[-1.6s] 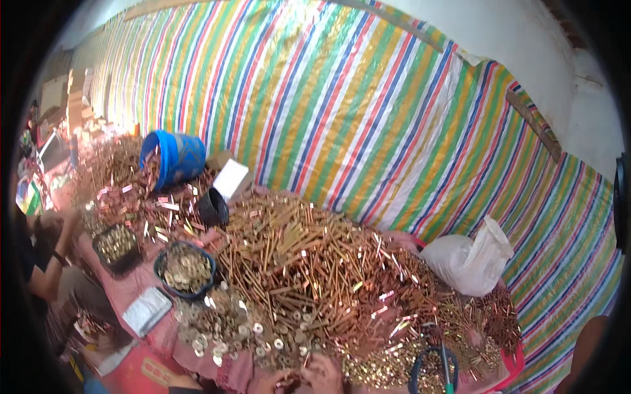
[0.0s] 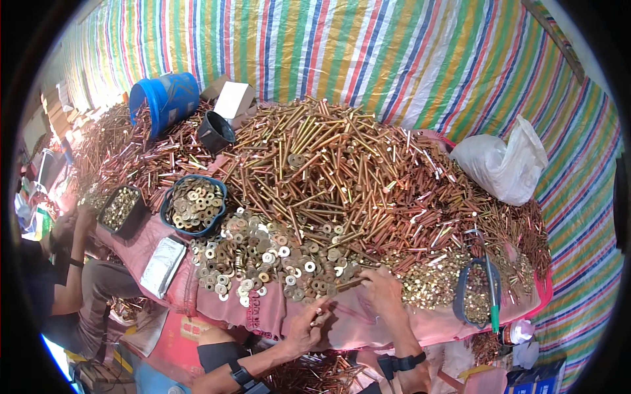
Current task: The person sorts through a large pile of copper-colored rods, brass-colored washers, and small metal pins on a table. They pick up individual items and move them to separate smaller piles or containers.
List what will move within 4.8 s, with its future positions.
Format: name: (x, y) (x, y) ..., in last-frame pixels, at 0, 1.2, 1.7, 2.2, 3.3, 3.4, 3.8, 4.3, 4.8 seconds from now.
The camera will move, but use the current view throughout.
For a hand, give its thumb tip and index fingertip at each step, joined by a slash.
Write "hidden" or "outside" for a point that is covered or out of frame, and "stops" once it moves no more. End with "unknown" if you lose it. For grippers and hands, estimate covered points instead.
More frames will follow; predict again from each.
long brass-colored bolt: (323, 303) (317, 310) (317, 312) (316, 313) (321, 312) (321, 312) (322, 314) stops
small brass nut: hidden hidden hidden (398, 273) (338, 302) (337, 301) (331, 306) (337, 310) (329, 312)
left hand: (313, 320)/(325, 296) (319, 316)/(327, 297) (323, 313)/(328, 299) (320, 313)/(326, 299) (320, 318)/(330, 296) (319, 319)/(329, 297) (317, 320)/(329, 299) (317, 320)/(331, 306) (317, 321)/(329, 311)
right hand: (365, 282)/(362, 276) (363, 282)/(367, 279) (399, 269)/(400, 266) (398, 273)/(400, 268) (350, 300)/(338, 293) (349, 299)/(341, 288) (332, 308)/(330, 297) (324, 315)/(330, 307) (327, 316)/(328, 306)

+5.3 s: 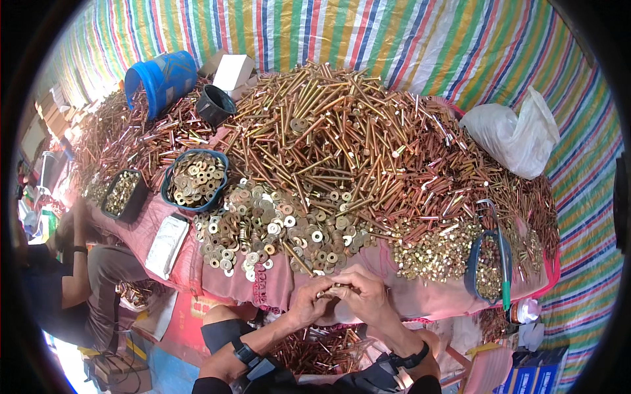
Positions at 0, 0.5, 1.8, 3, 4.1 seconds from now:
long brass-colored bolt: hidden hidden (260, 269) (266, 272) (330, 287)
flat metal washer: hidden hidden (319, 276) (318, 277) (346, 276)
left hand: (331, 295)/(339, 283) (331, 294)/(338, 283) (267, 257)/(281, 255) (275, 256)/(280, 258) (332, 286)/(342, 275)
right hand: (330, 293)/(336, 280) (328, 295)/(335, 281) (318, 286)/(325, 277) (320, 282)/(322, 271) (349, 274)/(346, 273)

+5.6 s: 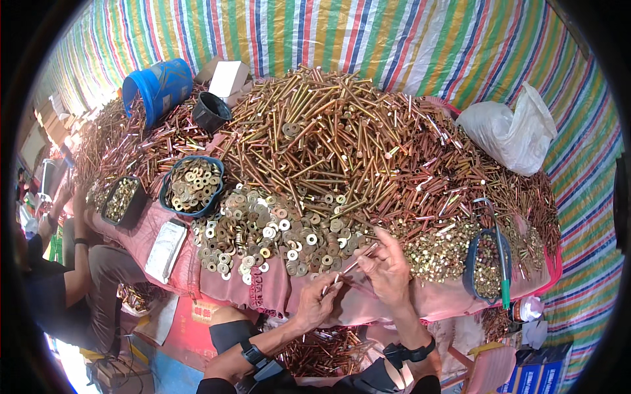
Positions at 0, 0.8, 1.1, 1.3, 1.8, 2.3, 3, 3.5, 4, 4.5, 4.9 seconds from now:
shiny metal washer: hidden hidden hidden hidden hidden hidden hidden (369, 255) (354, 264) stops
right hand: (361, 258)/(372, 230) (385, 256)/(387, 250) (389, 252)/(391, 247) (386, 250)/(391, 244) (379, 252)/(383, 244) (378, 249)/(380, 246) (388, 251)/(390, 243) (371, 256)/(370, 257) (361, 262)/(359, 270) (373, 252)/(374, 253) (384, 249)/(384, 246)

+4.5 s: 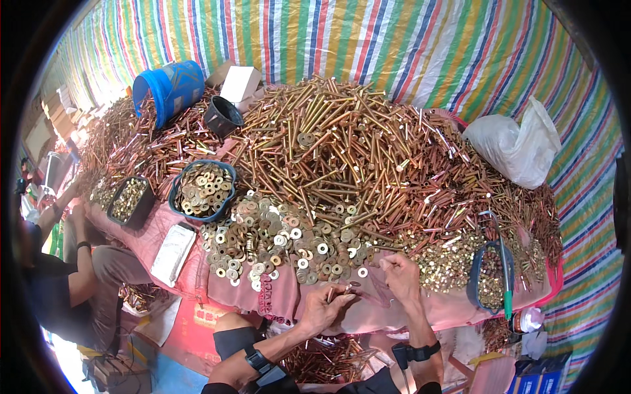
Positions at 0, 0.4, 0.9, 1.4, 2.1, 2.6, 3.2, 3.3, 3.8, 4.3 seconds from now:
right hand: (381, 263)/(382, 263) (391, 259)/(392, 256) (376, 262)/(381, 254) (380, 260)/(381, 249) (359, 279)/(362, 268) (401, 257)/(403, 251) (388, 265)/(387, 261) (380, 269)/(380, 266) (380, 271)/(380, 266) (359, 278)/(355, 272)

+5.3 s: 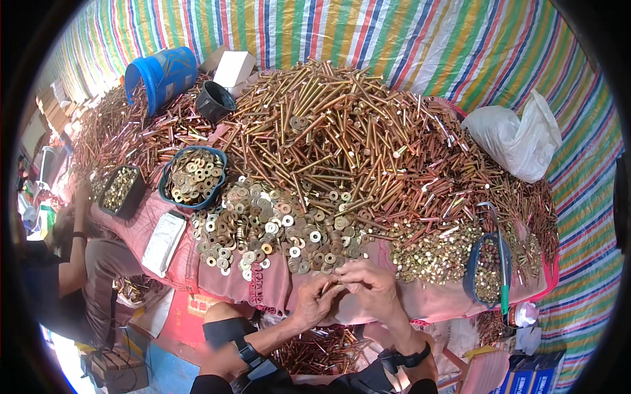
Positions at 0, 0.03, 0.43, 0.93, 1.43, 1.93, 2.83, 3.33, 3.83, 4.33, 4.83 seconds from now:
long brass-colored bolt: (331, 285) (331, 285) (335, 283) (333, 283) (332, 285) (333, 288) (352, 326) hidden hidden hidden hidden
long brass-colored bolt: hidden hidden hidden hidden hidden hidden (320, 261) (328, 279) (329, 287) stops
flat metal washer: hidden hidden hidden hidden hidden hidden hidden (348, 268) (343, 276) (333, 280) hidden
left hand: (340, 286)/(338, 281) (339, 286)/(338, 282) (338, 287)/(338, 284) (340, 288)/(337, 284) (340, 288)/(336, 287) (337, 290)/(335, 287) (326, 266)/(330, 260) (339, 279)/(343, 276) (339, 283)/(342, 283) (333, 285)/(339, 270) (335, 285)/(337, 272)
right hand: (346, 283)/(343, 277) (345, 284)/(342, 279) (342, 284)/(345, 274) (341, 284)/(343, 275) (333, 292)/(344, 279) (335, 292)/(349, 282) (343, 312)/(345, 310) (354, 277)/(352, 268) (342, 274)/(339, 272) (393, 248)/(396, 239) (419, 247)/(415, 234)

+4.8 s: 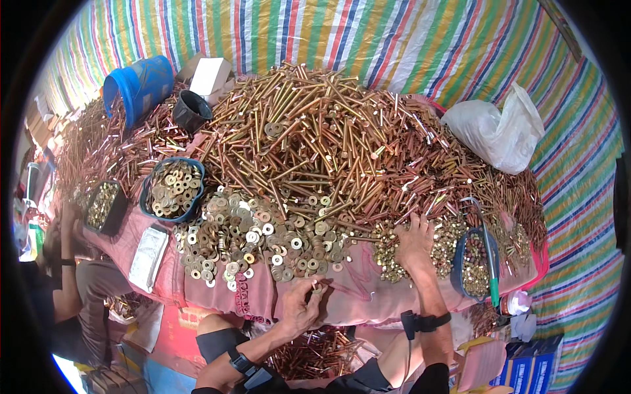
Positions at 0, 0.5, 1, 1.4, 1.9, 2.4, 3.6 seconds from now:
copper-colored sleeves: hidden hidden (375, 216) (376, 246) (349, 256) (324, 274) hidden
right hand: (404, 246)/(398, 233) (407, 236)/(397, 229) (366, 226)/(370, 217) (372, 245)/(378, 231) (346, 262)/(366, 229) (323, 282)/(327, 258) (337, 272)/(337, 266)

